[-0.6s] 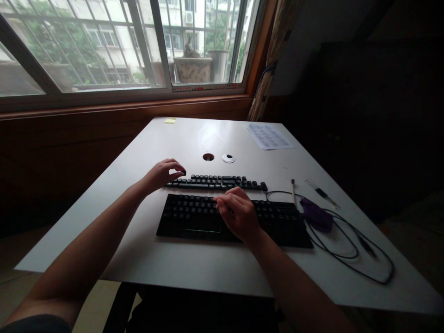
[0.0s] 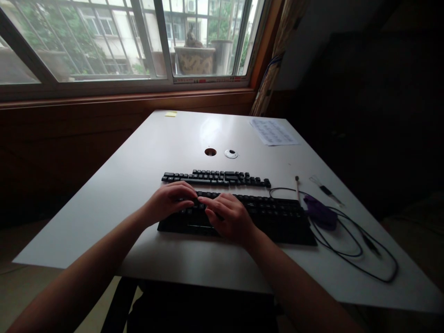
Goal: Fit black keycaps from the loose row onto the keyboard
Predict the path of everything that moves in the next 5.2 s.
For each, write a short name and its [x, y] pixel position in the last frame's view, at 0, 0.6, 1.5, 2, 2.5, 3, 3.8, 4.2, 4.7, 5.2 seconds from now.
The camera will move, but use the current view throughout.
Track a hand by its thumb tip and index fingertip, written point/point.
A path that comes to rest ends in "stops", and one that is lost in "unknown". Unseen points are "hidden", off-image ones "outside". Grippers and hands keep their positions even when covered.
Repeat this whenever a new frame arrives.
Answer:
black keycap: [196, 201] [194, 203] [194, 213] [193, 211] hidden hidden hidden hidden hidden hidden
left hand: [195, 203]/[196, 200] [194, 206]/[196, 203] [194, 214]/[196, 211] [192, 214]/[195, 206] [176, 205]/[181, 192] [176, 213]/[181, 189] [176, 213]/[180, 188] [176, 213]/[180, 189] [176, 213]/[180, 192] [176, 213]/[180, 194]
right hand: [208, 212]/[197, 199] [216, 208]/[205, 203] [221, 202]/[211, 200] [217, 202]/[209, 200] [203, 220]/[197, 210] [202, 241]/[194, 212] [200, 238]/[193, 220] [202, 235]/[196, 222] [201, 231]/[197, 227] [202, 229]/[198, 225]

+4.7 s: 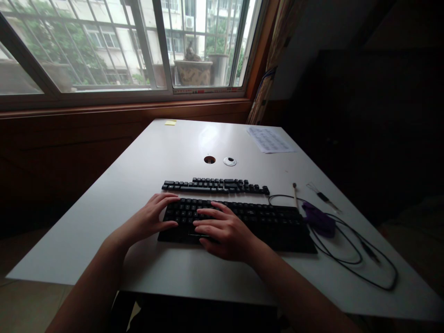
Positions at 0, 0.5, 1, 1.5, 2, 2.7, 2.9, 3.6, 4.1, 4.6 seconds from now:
black keycap: [195, 180] [195, 180] [195, 180] [195, 180] [195, 180] [195, 180] [195, 180] [189, 177] [190, 175] [197, 191]
left hand: [176, 222]/[180, 200] [176, 222]/[180, 202] [176, 222]/[180, 203] [176, 222]/[180, 203] [176, 209]/[179, 200] [189, 181]/[194, 180] [192, 183]/[195, 181] [187, 177]/[189, 174] [190, 176]/[190, 175] [195, 194]/[196, 192]
right hand: [202, 241]/[198, 236] [203, 238]/[198, 234] [200, 243]/[195, 236] [199, 245]/[192, 235] [198, 245]/[191, 234] [196, 248]/[188, 234] [198, 244]/[190, 232] [201, 238]/[194, 231] [207, 230]/[199, 225] [222, 209]/[215, 205]

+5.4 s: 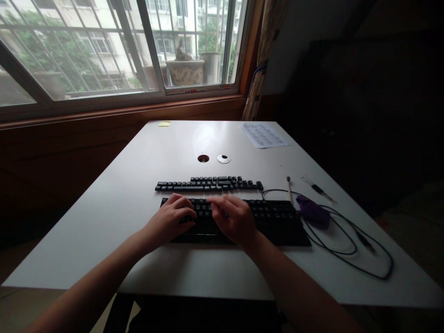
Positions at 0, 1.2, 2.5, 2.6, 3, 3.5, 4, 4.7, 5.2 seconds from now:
left hand: [194, 222]/[195, 218] [195, 221]/[195, 219] [170, 221]/[173, 197] [170, 221]/[173, 198] [170, 221]/[174, 199] [170, 221]/[173, 199] [170, 221]/[173, 199] [169, 195]/[176, 193] [190, 177]/[191, 176]
right hand: [213, 204]/[207, 202] [211, 206]/[205, 205] [200, 251]/[193, 233] [200, 248]/[193, 231] [202, 244]/[193, 229] [202, 245]/[194, 228] [205, 246]/[195, 238] [203, 245]/[194, 231] [204, 245]/[194, 231]

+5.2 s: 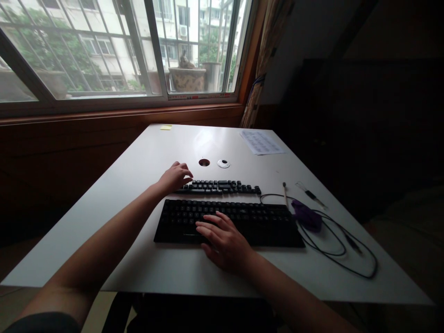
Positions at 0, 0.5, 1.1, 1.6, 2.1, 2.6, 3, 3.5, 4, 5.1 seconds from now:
black keycap: [194, 182] [195, 181] [193, 179] [190, 187] [186, 193] [186, 195] [187, 198] [191, 208] [201, 221] [201, 221]
left hand: [191, 180]/[192, 179] [194, 182]/[195, 181] [194, 179]/[193, 180] [186, 193]/[189, 187] [183, 197]/[180, 190] [185, 199]/[186, 194] [185, 202]/[187, 197] [191, 212]/[193, 208] [201, 224]/[202, 220] [202, 224]/[202, 221]
right hand: [205, 245]/[196, 232] [205, 245]/[196, 231] [205, 246]/[196, 231] [205, 246]/[195, 231] [206, 242]/[196, 230] [202, 247]/[198, 230] [203, 244]/[198, 233] [221, 225]/[217, 225] [228, 218]/[223, 218] [211, 230]/[204, 222]

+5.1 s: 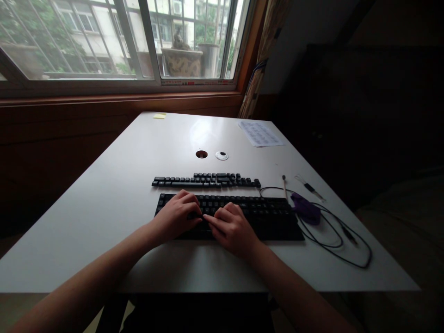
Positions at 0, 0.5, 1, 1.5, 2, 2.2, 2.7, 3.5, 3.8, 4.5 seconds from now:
right hand: [210, 225]/[203, 217] [210, 224]/[202, 216] [210, 225]/[203, 218] [210, 227]/[204, 221] [211, 226]/[204, 219] [211, 226]/[204, 219] [214, 226]/[203, 217] [214, 225]/[205, 219] [222, 218]/[212, 214] [224, 217]/[215, 214]

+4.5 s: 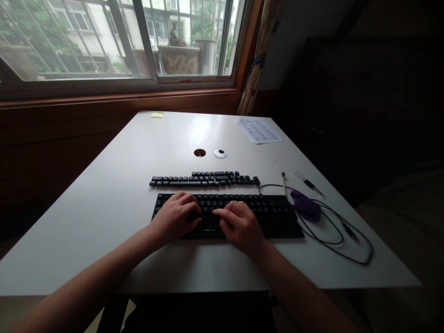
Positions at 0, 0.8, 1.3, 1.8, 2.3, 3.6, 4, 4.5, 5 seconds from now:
left hand: [198, 216]/[199, 214] [198, 217]/[200, 214] [197, 216]/[199, 214] [196, 217]/[199, 214] [194, 214]/[195, 211] [176, 197]/[183, 196] [174, 199]/[184, 195] [175, 199]/[186, 193] [176, 200]/[188, 192]
right hand: [223, 216]/[213, 213] [222, 217]/[212, 215] [215, 223]/[201, 217] [214, 223]/[201, 217] [214, 223]/[202, 216] [212, 225]/[202, 217] [212, 225]/[202, 216] [203, 241]/[201, 215] [203, 241]/[201, 215]

